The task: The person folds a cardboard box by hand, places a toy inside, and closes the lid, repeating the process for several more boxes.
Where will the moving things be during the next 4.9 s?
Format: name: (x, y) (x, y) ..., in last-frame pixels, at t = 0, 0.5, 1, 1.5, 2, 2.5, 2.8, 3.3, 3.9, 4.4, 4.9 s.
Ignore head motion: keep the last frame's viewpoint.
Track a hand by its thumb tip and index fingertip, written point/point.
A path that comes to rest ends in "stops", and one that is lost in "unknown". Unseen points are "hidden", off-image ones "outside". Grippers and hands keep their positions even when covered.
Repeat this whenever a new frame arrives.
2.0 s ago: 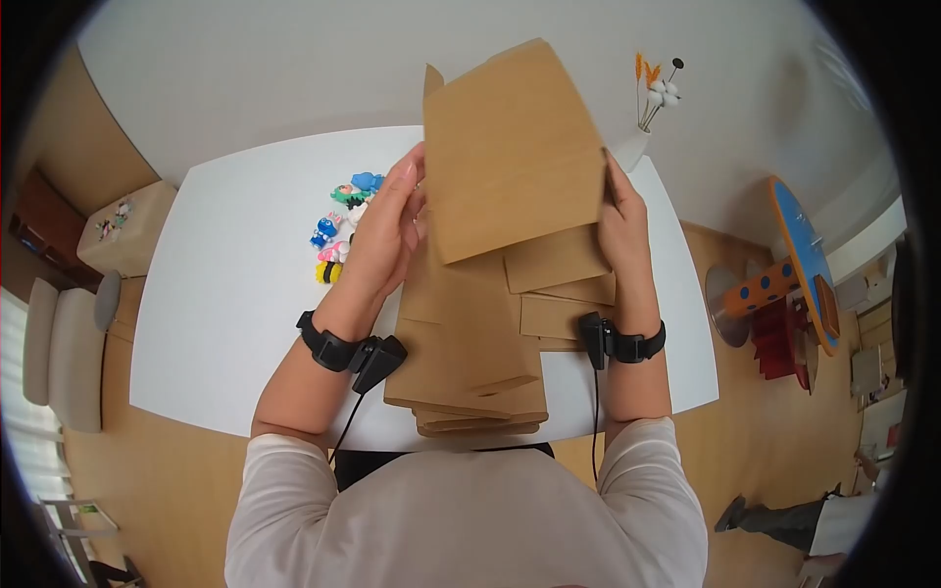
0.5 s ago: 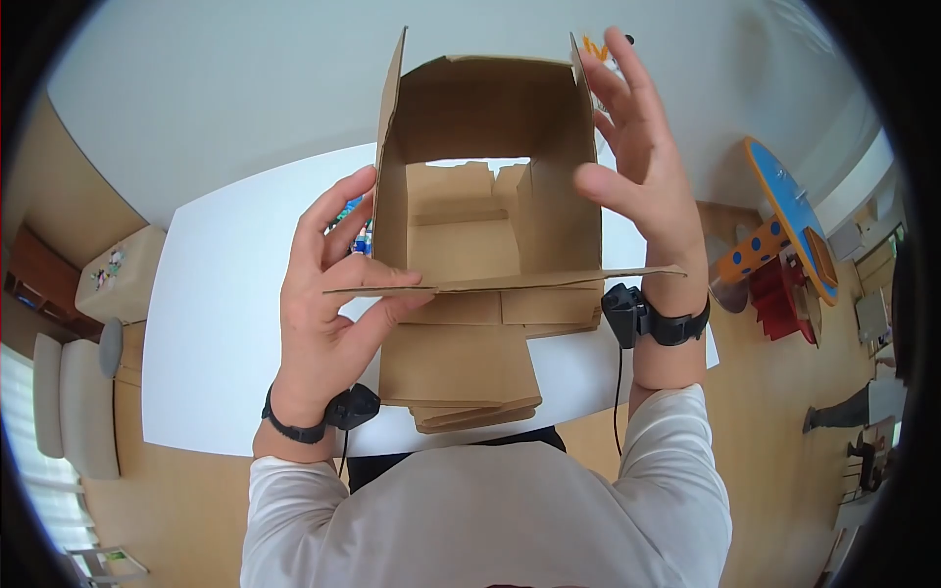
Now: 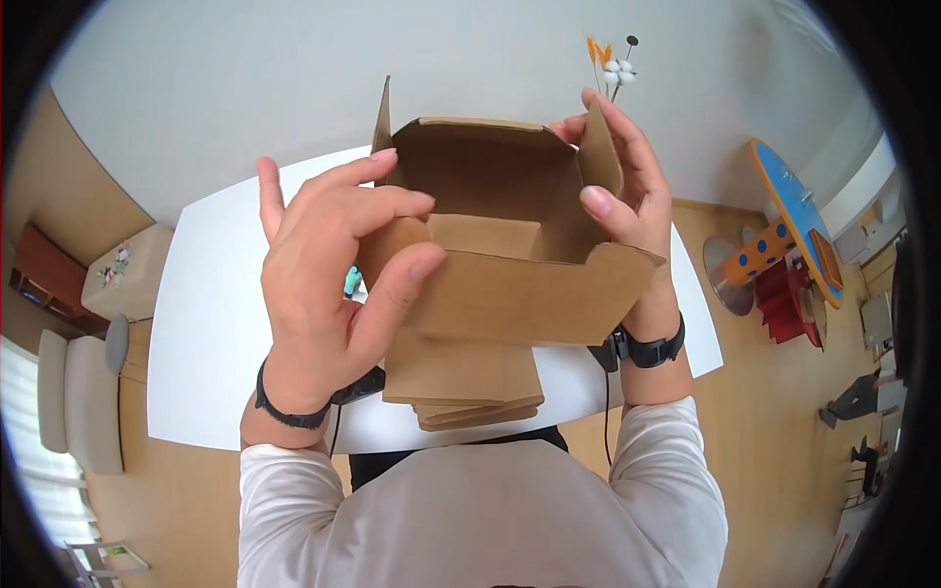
brown cardboard box: (493, 228) (508, 231) (511, 230) (513, 238) (508, 235) (503, 228) (509, 231) (503, 233) (515, 248) stops
left hand: (437, 248)/(413, 201) (434, 212)/(438, 171) (480, 228)/(497, 125) (489, 243)/(499, 131) (502, 347)/(524, 225) (514, 339)/(515, 232) (470, 327)/(494, 258) (469, 325)/(487, 266) (474, 327)/(491, 277) (482, 329)/(497, 270) (485, 331)/(433, 195)
right hand: (574, 186)/(589, 95) (626, 209)/(620, 111) (581, 223)/(580, 116) (558, 115)/(551, 121) (529, 82)/(530, 106) (533, 150)/(520, 116) (544, 155)/(522, 140) (519, 179)/(490, 151) (513, 225)/(456, 139) (509, 212)/(464, 146) (606, 135)/(581, 144)

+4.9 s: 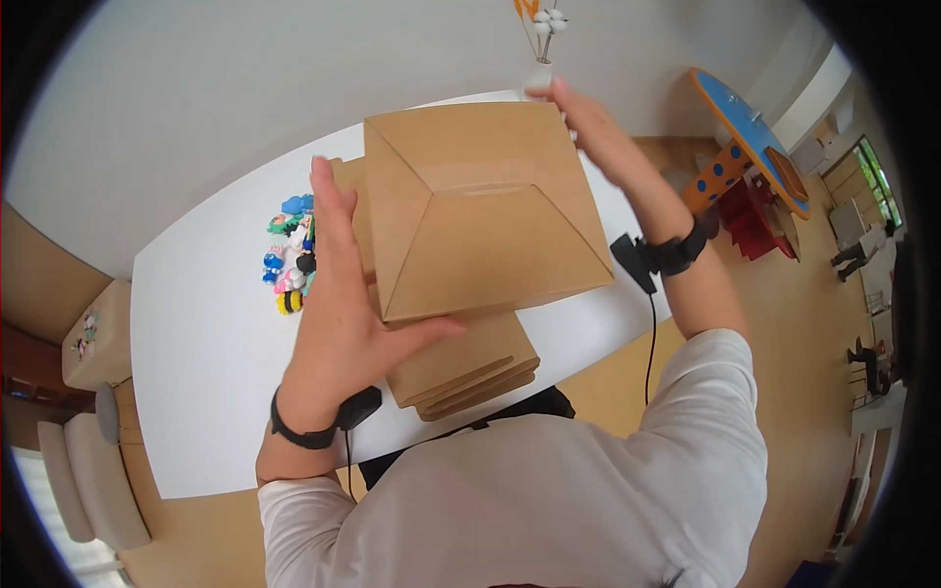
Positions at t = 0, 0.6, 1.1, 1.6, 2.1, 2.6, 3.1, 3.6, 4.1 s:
brown cardboard box: (482, 209) (523, 139) (423, 173) (437, 187) (436, 197) (430, 200) (435, 194) (459, 192) (447, 176)
blue toy figure with black hair and green base: (320, 247) (320, 247) (320, 247) (320, 247) (328, 252) (326, 260) (270, 238) (445, 183) (426, 254)
left hand: (467, 309)/(380, 177) (394, 358)/(373, 243) (376, 238)/(334, 165) (296, 239)/(291, 226) (330, 273)/(317, 254) (328, 271)/(322, 248) (267, 253)/(266, 234) (456, 218)/(476, 184) (405, 117)/(390, 71)
right hand: (550, 83)/(524, 97) (607, 33)/(542, 36) (492, 171)/(500, 96) (537, 117)/(522, 97) (538, 128)/(517, 122) (533, 137)/(510, 109) (541, 139)/(503, 95) (550, 141)/(510, 96) (543, 143)/(502, 95)

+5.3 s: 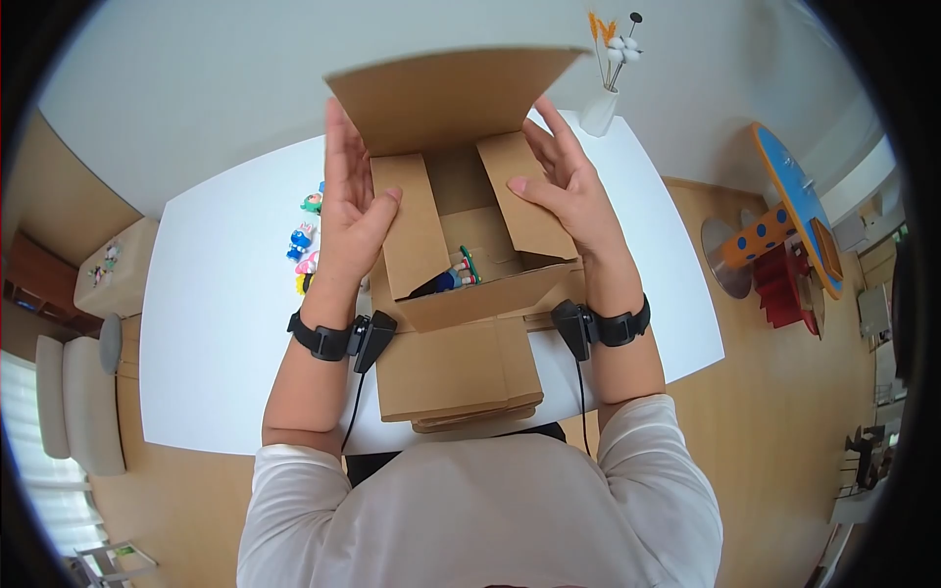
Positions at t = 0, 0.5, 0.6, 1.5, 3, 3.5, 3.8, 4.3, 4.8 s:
brown cardboard box: (468, 220) (467, 239) (468, 246) (462, 256) (202, 340) (196, 368) (190, 295) (201, 227) (201, 227)
brown cardboard box: (456, 345) (456, 345) (456, 345) (456, 345) (456, 345) (456, 345) (456, 345) (456, 345) (486, 257)
left hand: (389, 192)/(337, 100) (373, 200)/(409, 191) (368, 213)/(413, 191) (435, 299)/(433, 227) (229, 369)/(184, 303) (216, 403)/(183, 383) (183, 316)/(168, 291) (235, 236)/(229, 222) (387, 264)/(367, 281)
right hand: (512, 181)/(533, 104) (565, 188)/(533, 171) (567, 217)/(532, 182) (543, 276)/(540, 202) (316, 297)/(341, 181) (269, 385)/(236, 307) (344, 315)/(315, 245) (577, 205)/(581, 184) (559, 229)/(576, 191)

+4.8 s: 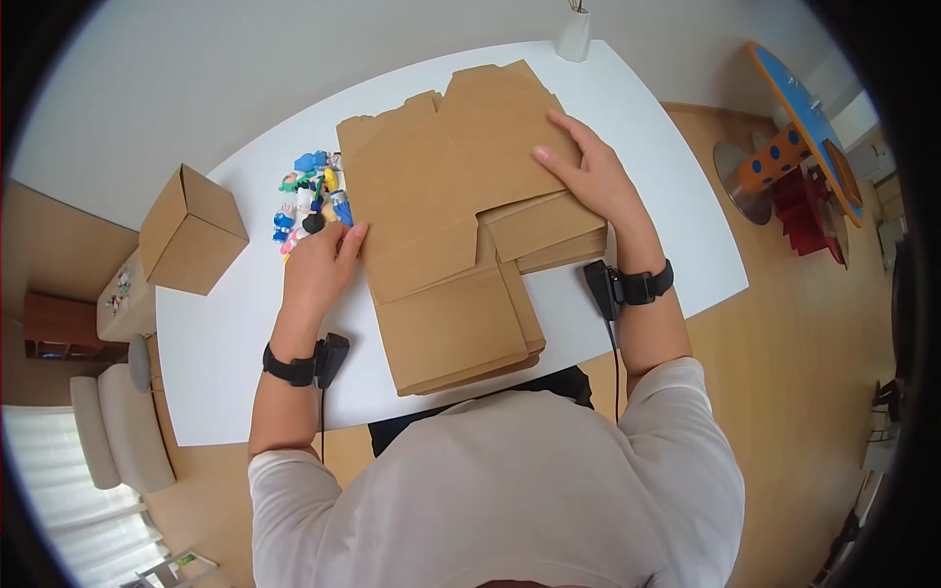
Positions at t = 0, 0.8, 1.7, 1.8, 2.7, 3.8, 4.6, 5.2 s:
brown cardboard box: (456, 198) (548, 153) (305, 134) (386, 145) (353, 164) (372, 160) (407, 148) (409, 148)
left hand: (360, 226)/(346, 247) (355, 127)/(365, 117) (246, 278)/(236, 280) (306, 294)/(290, 291) (245, 238)/(232, 239) (382, 248)/(329, 157) (396, 279)/(368, 174) (414, 294)/(410, 194)
right hand: (538, 157)/(553, 114) (604, 130)/(584, 116) (656, 64)/(619, 36) (675, 48)/outside (538, 106)/outside (495, 81)/outside (529, 63)/outside (472, 85)/(456, 51)

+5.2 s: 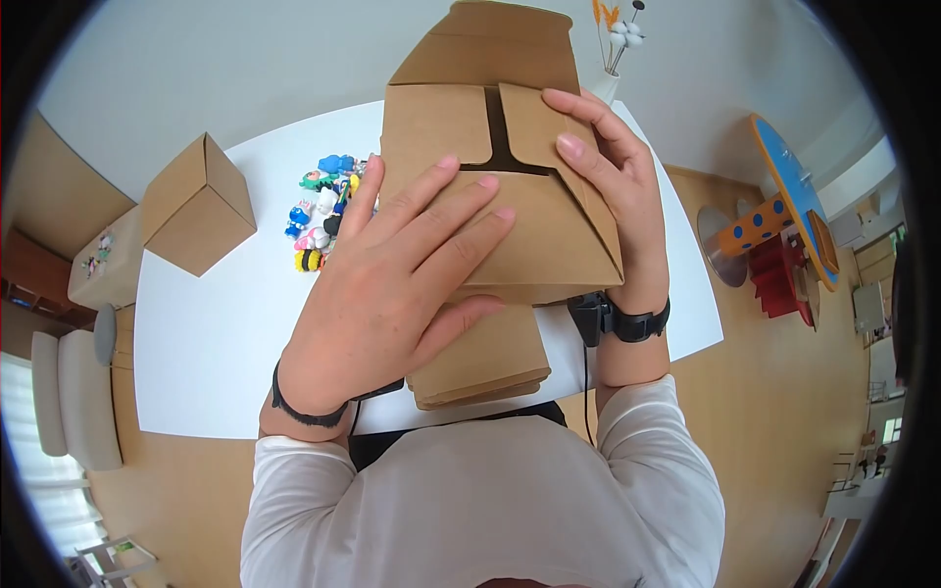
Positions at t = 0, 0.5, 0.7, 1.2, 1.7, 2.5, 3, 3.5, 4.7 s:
brown cardboard box: (497, 176) (492, 192) (495, 204) (486, 246) (484, 291) (502, 294) (491, 235) (489, 241) (464, 185)
left hand: (479, 306)/(504, 217) (411, 170)/(379, 72) (404, 170)/(427, 118) (438, 252)/(419, 153) (436, 272)/(442, 158) (462, 232)/(435, 159) (352, 224)/(364, 168) (307, 212)/(373, 196) (346, 169)/(348, 152)
right hand: (561, 138)/(548, 103) (553, 148)/(555, 75) (555, 150)/(539, 105) (552, 198)/(538, 135) (530, 263)/(532, 139) (523, 252)/(533, 139) (576, 134)/(556, 104) (588, 173)/(542, 156) (609, 115)/(577, 80)

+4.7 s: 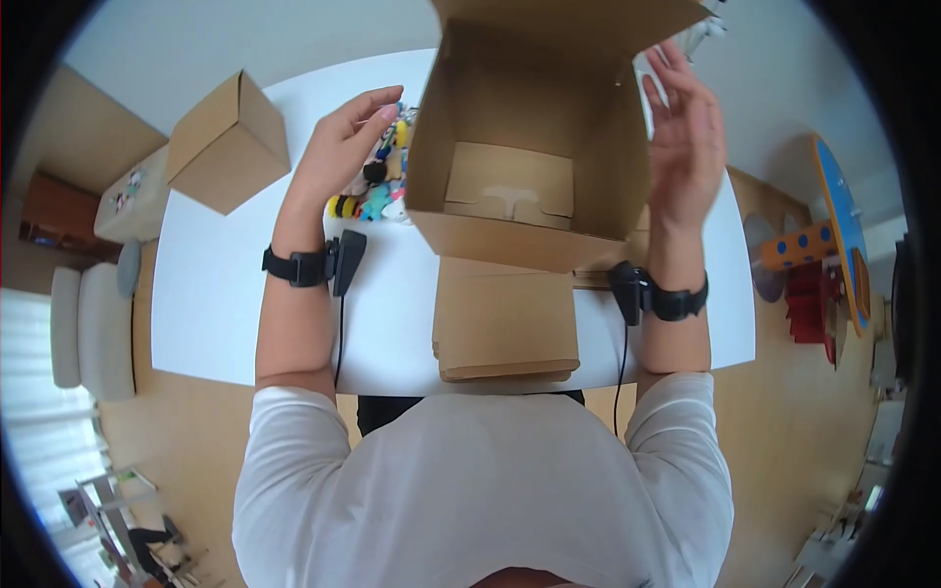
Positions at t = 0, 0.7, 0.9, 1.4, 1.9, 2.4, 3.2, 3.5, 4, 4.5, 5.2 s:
brown cardboard box: (529, 147) (528, 154) (535, 155) (549, 159) (540, 159) (527, 154) (531, 177) (532, 177) (541, 183) (538, 201) (541, 199)
blue toy figure with black hair and green base: (379, 159) (376, 150) (329, 96) (561, 200) (529, 230) (529, 230) hidden hidden hidden hidden hidden
left hand: (394, 113)/(397, 95) (377, 159)/(367, 153) (308, 104)/(309, 99) (528, 203)/(545, 183) (367, 77)/(318, 13) (461, 98)/(443, 49) (424, 100)/(446, 85) (440, 105)/(451, 93) (488, 204)/(498, 113) (482, 278)/(515, 139) (504, 261)/(545, 176)
right hand: (703, 103)/(670, 56) (641, 120)/(624, 52) (648, 123)/(622, 53) (652, 126)/(625, 56) (644, 120)/(623, 58) (591, 97)/(585, 64) (609, 103)/(579, 74) (613, 102)/(580, 77) (594, 114)/(578, 86) (580, 283)/(549, 158) (578, 248)/(554, 159)

